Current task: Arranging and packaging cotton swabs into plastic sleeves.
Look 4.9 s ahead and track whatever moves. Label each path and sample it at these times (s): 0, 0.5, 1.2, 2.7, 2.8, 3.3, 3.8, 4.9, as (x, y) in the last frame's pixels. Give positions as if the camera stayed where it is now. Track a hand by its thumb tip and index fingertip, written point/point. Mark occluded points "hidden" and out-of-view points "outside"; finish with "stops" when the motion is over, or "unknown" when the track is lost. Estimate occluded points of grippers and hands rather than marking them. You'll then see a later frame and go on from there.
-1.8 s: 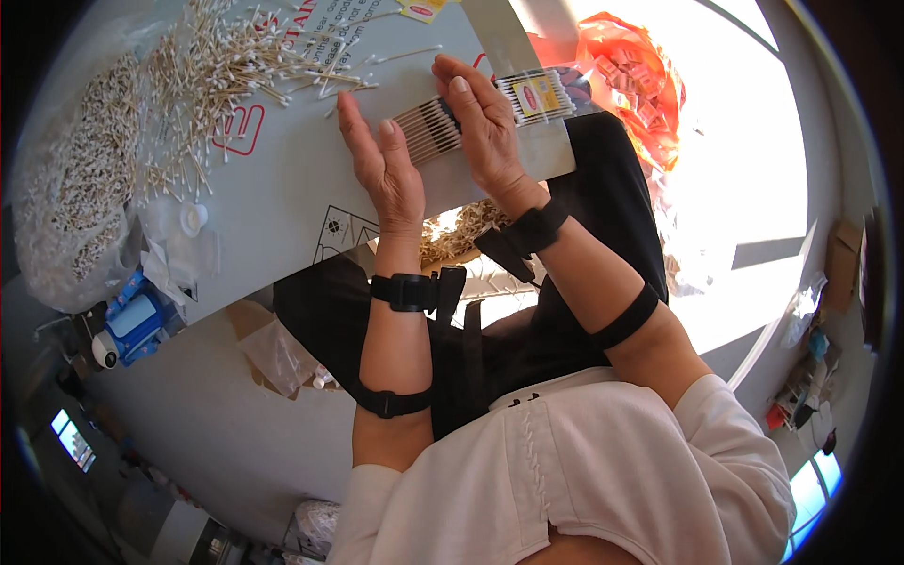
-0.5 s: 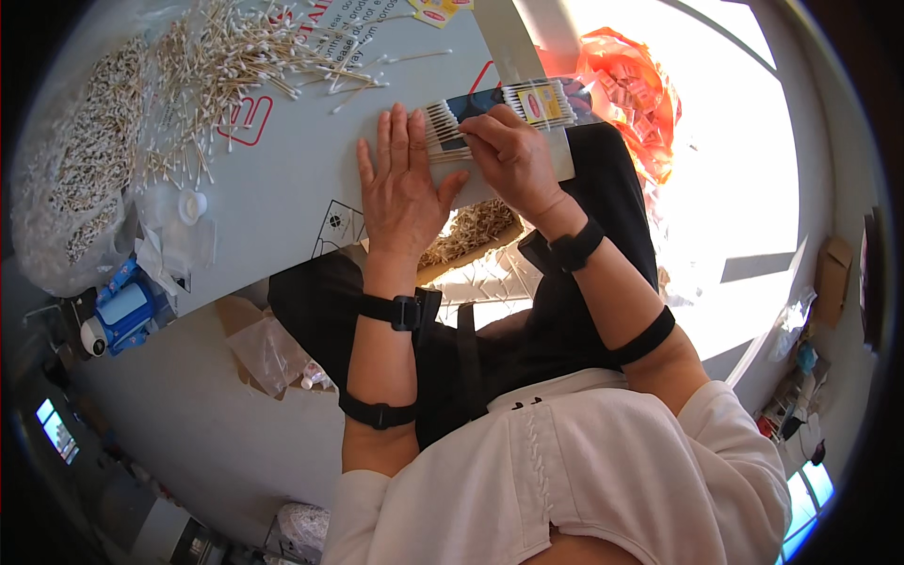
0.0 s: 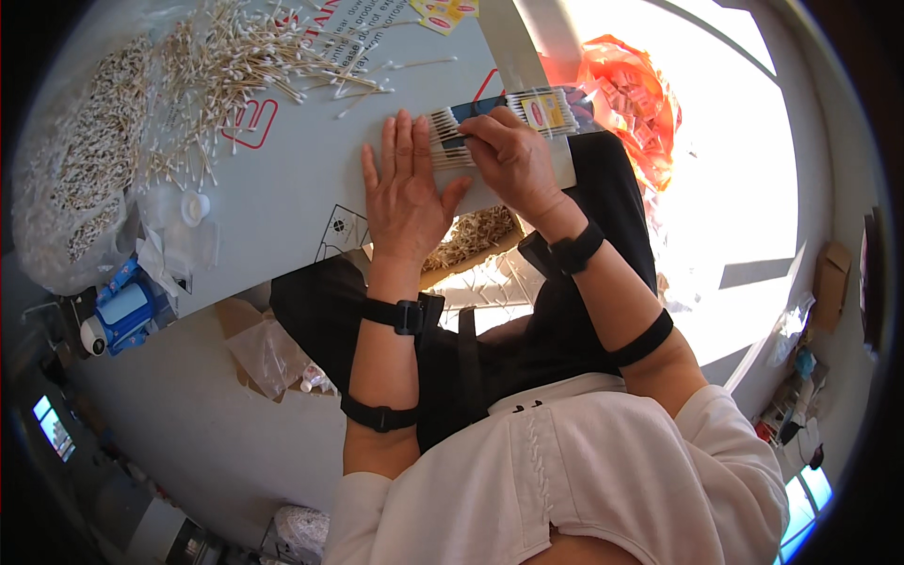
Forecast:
dark flat guide strip: (477, 110) (477, 110) (477, 110) (477, 110) (477, 110) (499, 116) (443, 124) (477, 119)
row of wooden cotton swabs: (442, 137) (439, 140) (440, 140) (445, 135) (446, 134) (478, 126) (509, 119) (500, 119)
right hand: (470, 140)/(467, 134) (463, 135)/(459, 129) (466, 132)/(455, 118) (534, 113)/(536, 69) (533, 115)/(534, 72) (525, 123)/(528, 78) (521, 124)/(522, 80) (585, 83)/(567, 73)

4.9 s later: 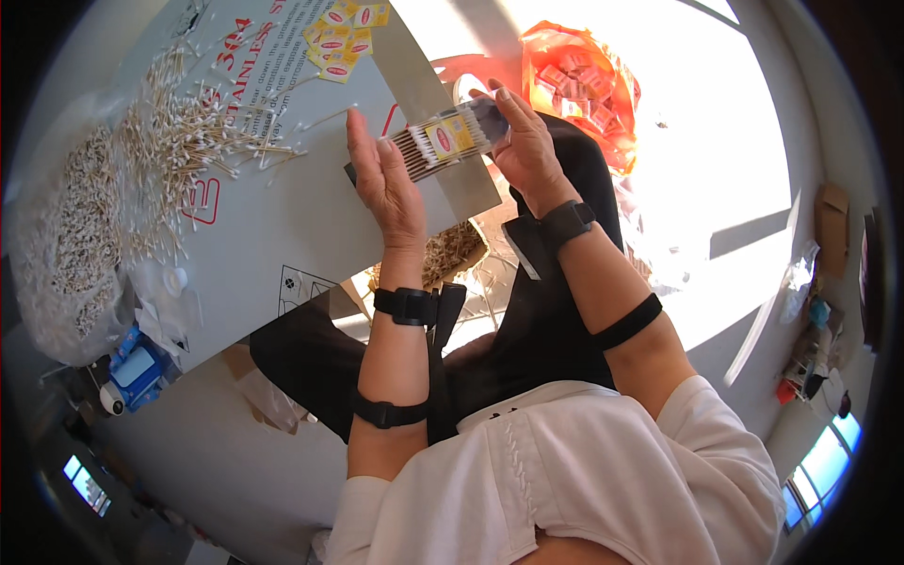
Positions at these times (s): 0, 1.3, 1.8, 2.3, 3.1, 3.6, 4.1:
clear swab sleeve with yellow label: (455, 136) (454, 133) (436, 134) stops
dark flat guide strip: (395, 155) (402, 159) (365, 187) stops
row of wooden cotton swabs: (415, 151) (448, 139) hidden hidden hidden hidden hidden
left hand: (380, 141)/(351, 113) (375, 146)/(353, 126) (318, 178)/(312, 172) (354, 194)/(347, 193) (354, 190)/(330, 176) (364, 194)/(319, 163) (294, 164)/(273, 142)
right hand: (503, 87)/(485, 80) (491, 85)/(484, 82) (357, 116)/(352, 99) (302, 147)/(301, 128) (324, 147)/(320, 143) (359, 139)/(337, 129) (350, 123)/(336, 102)

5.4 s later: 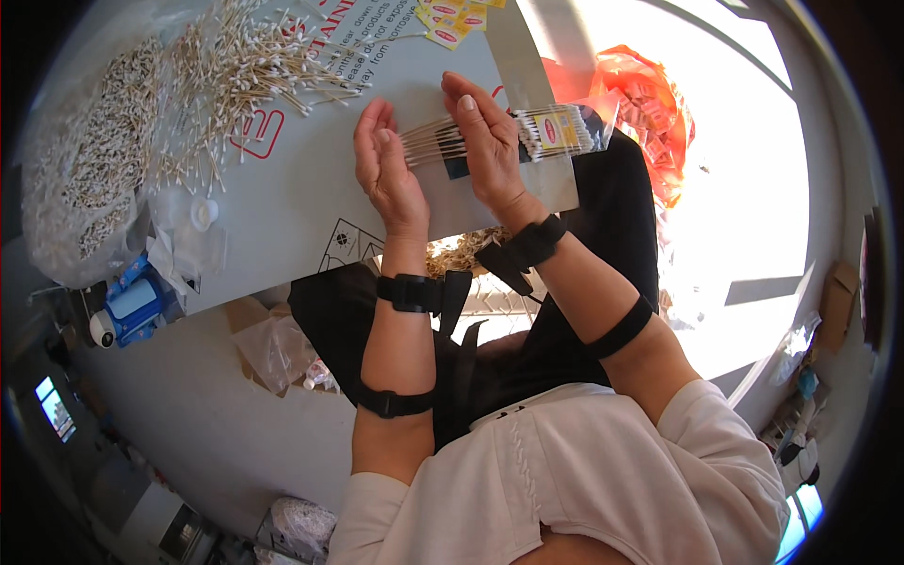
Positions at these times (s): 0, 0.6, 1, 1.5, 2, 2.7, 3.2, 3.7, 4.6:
small bunch of cotton swabs: hidden hidden hidden (333, 102) (398, 120) (398, 120) (398, 120) (419, 122) (416, 127)
left hand: (385, 126)/(378, 99) (434, 162)/(421, 120) (437, 138)/(417, 103) (323, 110)/(324, 92) (370, 104)/(366, 94) (339, 55)/(345, 41) (378, 103)/(377, 100) (397, 126)/(400, 113) (387, 119)/(389, 108)
right hand: (461, 98)/(446, 77) (484, 97)/(462, 79) (472, 107)/(453, 86) (480, 108)/(460, 88) stops

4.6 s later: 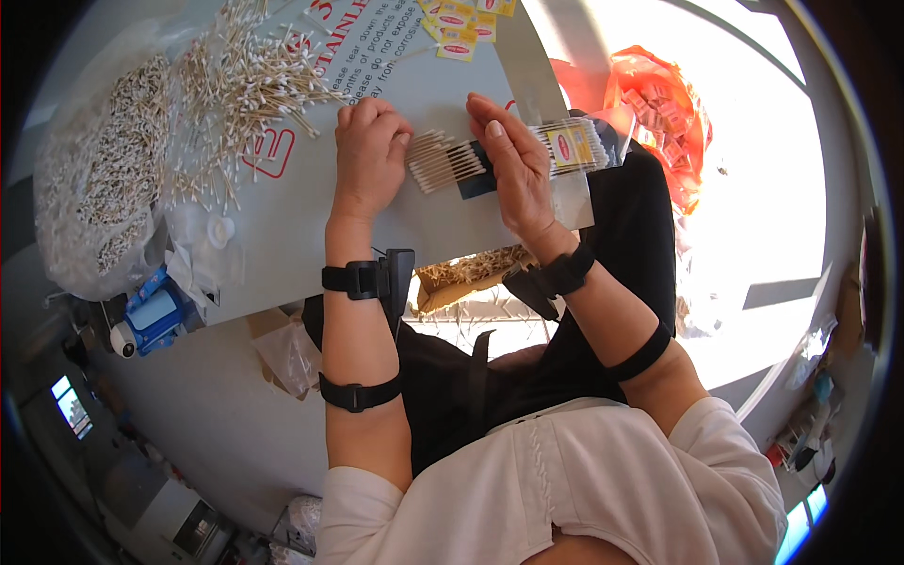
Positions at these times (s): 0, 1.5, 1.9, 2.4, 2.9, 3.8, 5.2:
single cotton swab: hidden hidden hidden hidden (453, 156) (417, 212) (438, 161)
left hand: (399, 135)/(401, 124) (370, 144)/(385, 108) (416, 170)/(390, 142) (467, 214)/(431, 172) (433, 208)/(391, 178) (422, 221)/(404, 205) (363, 210)/(372, 205)
right hand: (493, 122)/(474, 101) (485, 117)/(468, 96) (481, 136)/(475, 121) (455, 154)/(454, 149) (463, 152)/(464, 145) (427, 215)/(427, 210) (477, 158)/(462, 148)

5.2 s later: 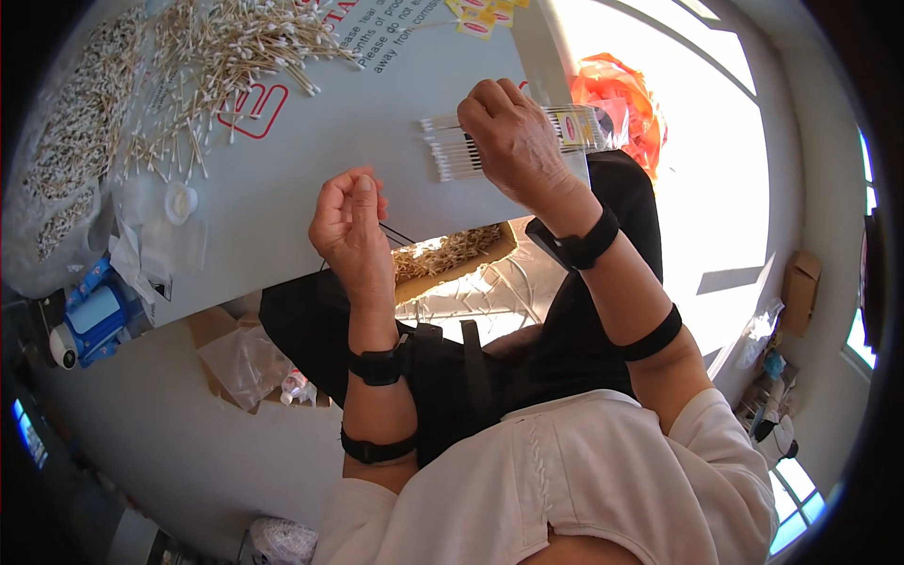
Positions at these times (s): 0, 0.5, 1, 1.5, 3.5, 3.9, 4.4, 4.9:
row of wooden cotton swabs: (453, 147) (449, 149) (448, 149) (463, 145) (463, 154) (465, 154) (473, 152) (475, 151)
left hand: (365, 175)/(373, 171) (374, 174)/(380, 170) (374, 174)/(377, 171) (418, 146)/(417, 136) (437, 139)/(409, 103) (468, 181)/(443, 115) (495, 202)/(455, 131) (499, 198)/(455, 131)
right hand: (484, 132)/(473, 120) (471, 137)/(463, 127) (467, 135)/(459, 122) (501, 123)/(503, 111) (507, 110)/(486, 88) (525, 123)/(508, 104) (514, 169)/(515, 166) (507, 174)/(507, 168)

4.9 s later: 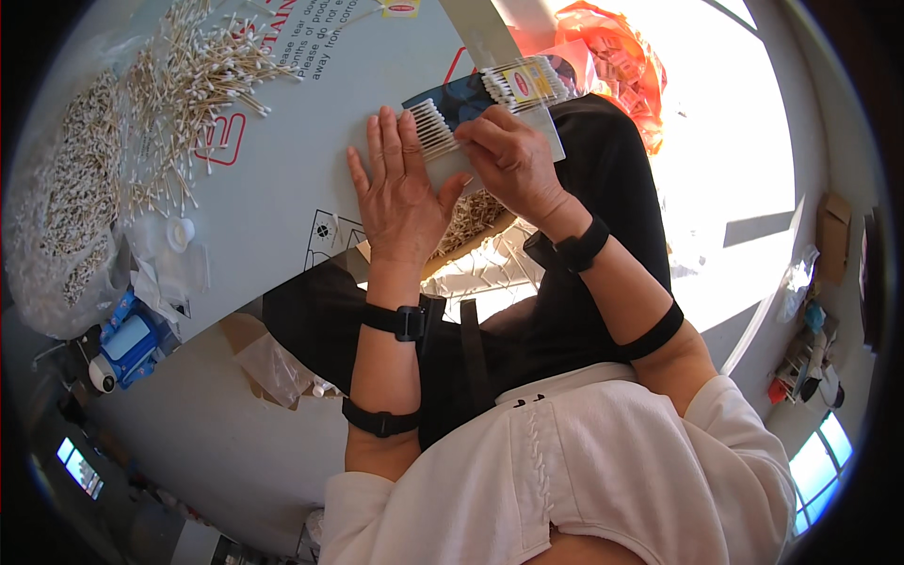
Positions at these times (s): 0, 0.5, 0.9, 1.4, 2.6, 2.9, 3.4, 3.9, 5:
dark flat guide strip: (460, 99) (460, 99) (460, 99) (460, 99) (460, 99) (460, 99) (478, 97) (430, 102) (461, 93)
row of wooden cotton swabs: (429, 130) (430, 133) (431, 133) (431, 133) (431, 132) (427, 128) (442, 115) (490, 98) (483, 95)
left hand: (468, 172)/(406, 115) (464, 172)/(405, 115) (462, 172)/(405, 114) (463, 173)/(404, 114) (463, 172)/(403, 115) (459, 166)/(402, 112) (470, 154)/(418, 99) (516, 134)/(471, 75) (465, 77)/(431, 53)
right hand: (469, 146)/(467, 140) (462, 150)/(459, 140) (459, 145)/(460, 139) (458, 134)/(451, 122) (456, 151)/(430, 101) (458, 139)/(438, 95) (502, 121)/(504, 61) (500, 120)/(499, 63) (534, 55)/(518, 55)

